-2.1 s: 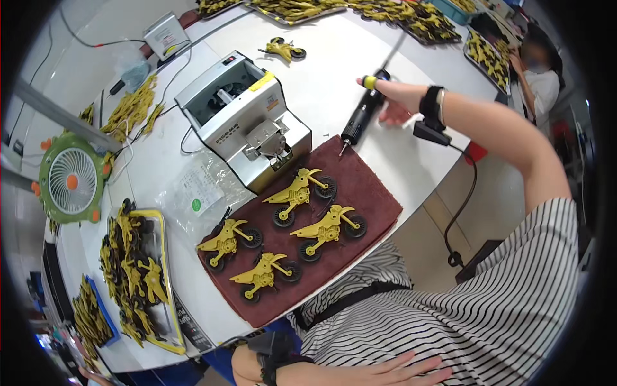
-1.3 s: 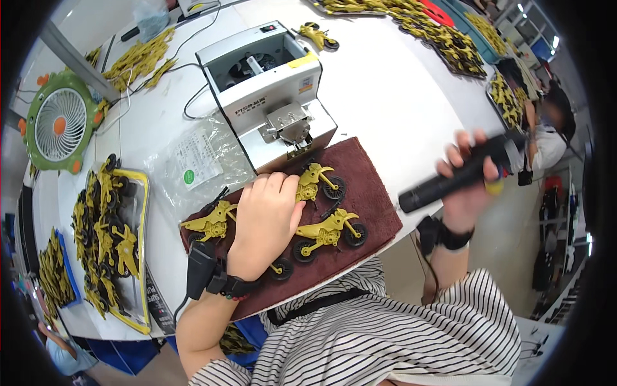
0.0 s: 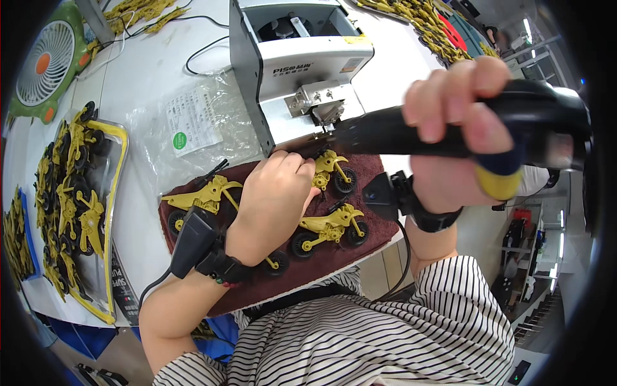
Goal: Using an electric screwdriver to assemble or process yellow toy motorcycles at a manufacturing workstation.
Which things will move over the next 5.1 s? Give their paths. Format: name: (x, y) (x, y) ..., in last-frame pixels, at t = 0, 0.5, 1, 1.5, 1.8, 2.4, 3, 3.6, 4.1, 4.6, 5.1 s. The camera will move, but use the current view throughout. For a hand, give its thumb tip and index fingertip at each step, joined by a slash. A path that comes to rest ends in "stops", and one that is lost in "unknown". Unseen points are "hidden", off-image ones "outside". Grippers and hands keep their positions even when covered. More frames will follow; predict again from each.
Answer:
black electric screwdriver: (463, 125) (455, 132) (420, 174) (443, 166) (448, 96) (427, 140) (467, 116) (454, 169) (439, 173) (491, 157) (441, 99)
right hand: (469, 129)/(473, 88) (475, 125)/(474, 91) (398, 175)/(422, 146) (465, 173)/(477, 137) (487, 77)/(482, 50) (409, 131)/(427, 107) (502, 102)/(501, 80) (471, 169)/(481, 143) (432, 171)/(446, 150) (550, 167)/(551, 147) (445, 73)/(442, 68)

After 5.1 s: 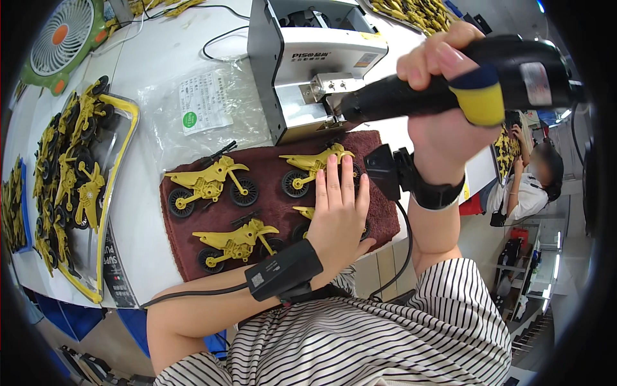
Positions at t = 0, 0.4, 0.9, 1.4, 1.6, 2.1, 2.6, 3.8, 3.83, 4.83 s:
black electric screwdriver: (453, 87) (414, 171) (392, 172) (474, 113) (460, 87) (402, 120) (383, 113) (450, 80) (454, 83) (423, 263)
left hand: (374, 236)/(360, 186) (392, 233)/(379, 180) (392, 223)/(374, 174) (371, 241)/(361, 174) (367, 240)/(359, 177) (368, 238)/(360, 179) (372, 241)/(368, 185) (323, 235)/(327, 210) stops
right hand: (457, 66)/(454, 63) (400, 180)/(416, 145) (345, 195)/(366, 156) (512, 98)/(509, 94) (481, 61)/(474, 60) (387, 115)/(397, 87) (335, 124)/(347, 97) (448, 51)/(440, 51) (456, 61)/(447, 56) (398, 289)/(423, 266)

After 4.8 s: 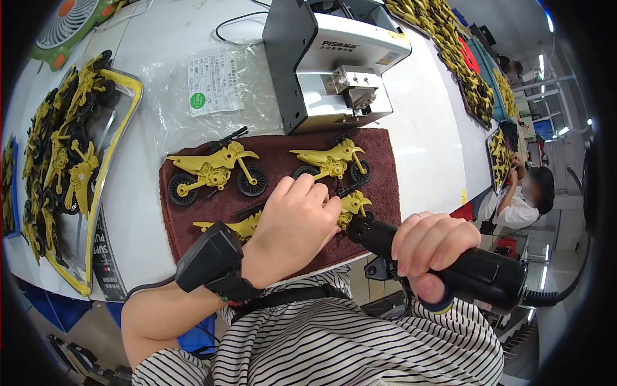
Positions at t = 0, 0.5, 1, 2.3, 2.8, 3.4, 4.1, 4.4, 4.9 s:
black electric screwdriver: (439, 259) (496, 111) (486, 169) (470, 92) (479, 237) (458, 244) (494, 113) (479, 110) (436, 265)
left hand: (330, 230)/(335, 204) (330, 230)/(335, 205) (331, 230)/(333, 205) (330, 230)/(333, 204) (331, 229)/(334, 205) (328, 230)/(334, 205) (345, 258)/(349, 219) (363, 257)/(368, 206) (361, 233)/(366, 199)
right hand: (414, 284)/(438, 262) (536, 110)/(532, 101) (513, 166)/(514, 144) (495, 70)/(482, 69) (494, 251)/(503, 224) (456, 258)/(469, 236) (529, 103)/(522, 94) (494, 99)/(494, 88) (432, 304)/(457, 270)

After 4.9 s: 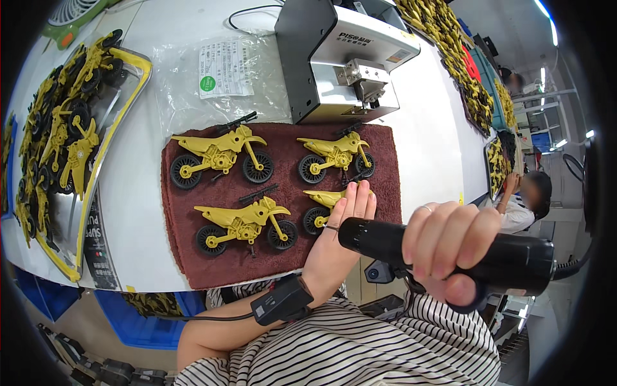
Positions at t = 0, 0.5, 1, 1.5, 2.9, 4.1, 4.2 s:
black electric screwdriver: (447, 251) (431, 260) (491, 102) (461, 208) (496, 121) (346, 301) (344, 302)
left hand: (362, 229)/(368, 195) (367, 231)/(372, 196) (351, 234)/(370, 196) (357, 236)/(366, 201) (352, 267)/(364, 223) (258, 251)/(253, 221) (258, 251)/(255, 221)
right hand: (444, 291)/(467, 256) (406, 290)/(426, 271) (521, 87)/(516, 75) (488, 233)/(498, 186) (533, 121)/(529, 110) (332, 348)/(359, 320) (330, 348)/(357, 321)

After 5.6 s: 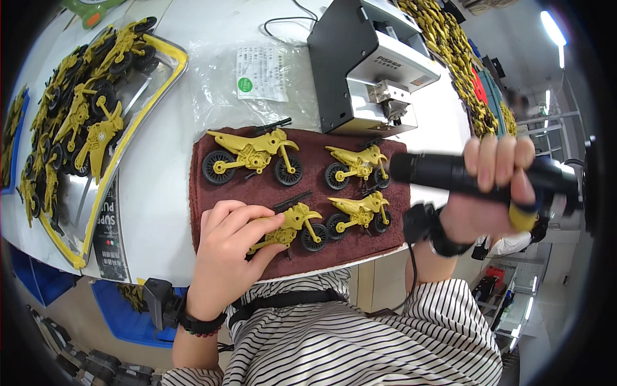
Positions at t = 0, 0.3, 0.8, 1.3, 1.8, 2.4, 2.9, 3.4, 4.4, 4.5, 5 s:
black electric screwdriver: (485, 178) (428, 246) (402, 251) (503, 177) (484, 177) (427, 267) (413, 285) (424, 271) (510, 154) (503, 130) (473, 223)
left hand: (278, 249)/(278, 221) (278, 250)/(277, 223) (278, 250)/(278, 222) (277, 250)/(277, 224) (275, 251)/(276, 224) (280, 249)/(279, 222) (278, 251)/(281, 222) (282, 249)/(290, 218) (340, 266)/(312, 202) (334, 268)/(307, 201) (337, 271)/(319, 203)
right hand: (524, 184)/(524, 168) (439, 297)/(467, 250) (379, 295)/(407, 251) (546, 191)/(544, 175) (512, 185)/(518, 173) (422, 302)/(442, 275) (389, 328)/(411, 308) (419, 326)/(433, 310) (552, 155)/(554, 135) (529, 115)/(530, 102) (530, 250)/(541, 220)

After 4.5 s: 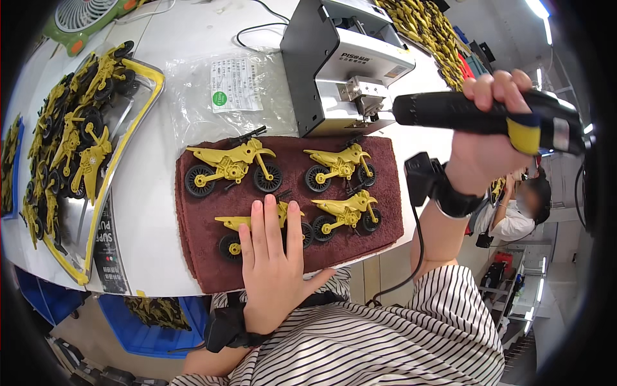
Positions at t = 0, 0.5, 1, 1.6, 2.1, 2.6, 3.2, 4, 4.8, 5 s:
black electric screwdriver: (489, 115) (454, 220) (292, 300) (271, 313) (301, 304) (486, 128) (471, 113) (280, 237) (272, 235) (404, 218)
left hand: (328, 270)/(292, 206) (331, 273)/(304, 207) (316, 245)/(294, 201) (311, 244)/(298, 203) (313, 247)/(289, 205) (324, 275)/(296, 210) (323, 275)/(296, 210) (327, 267)/(307, 215) (327, 274)/(312, 227) (326, 272)/(294, 211)
right hand: (515, 95)/(515, 80) (521, 248)/(535, 211) (291, 360)/(330, 318) (268, 362)/(288, 340) (299, 363)/(333, 336) (507, 113)/(511, 105) (486, 90)/(486, 91) (280, 269)/(322, 196) (234, 260)/(256, 212) (471, 249)/(493, 201)

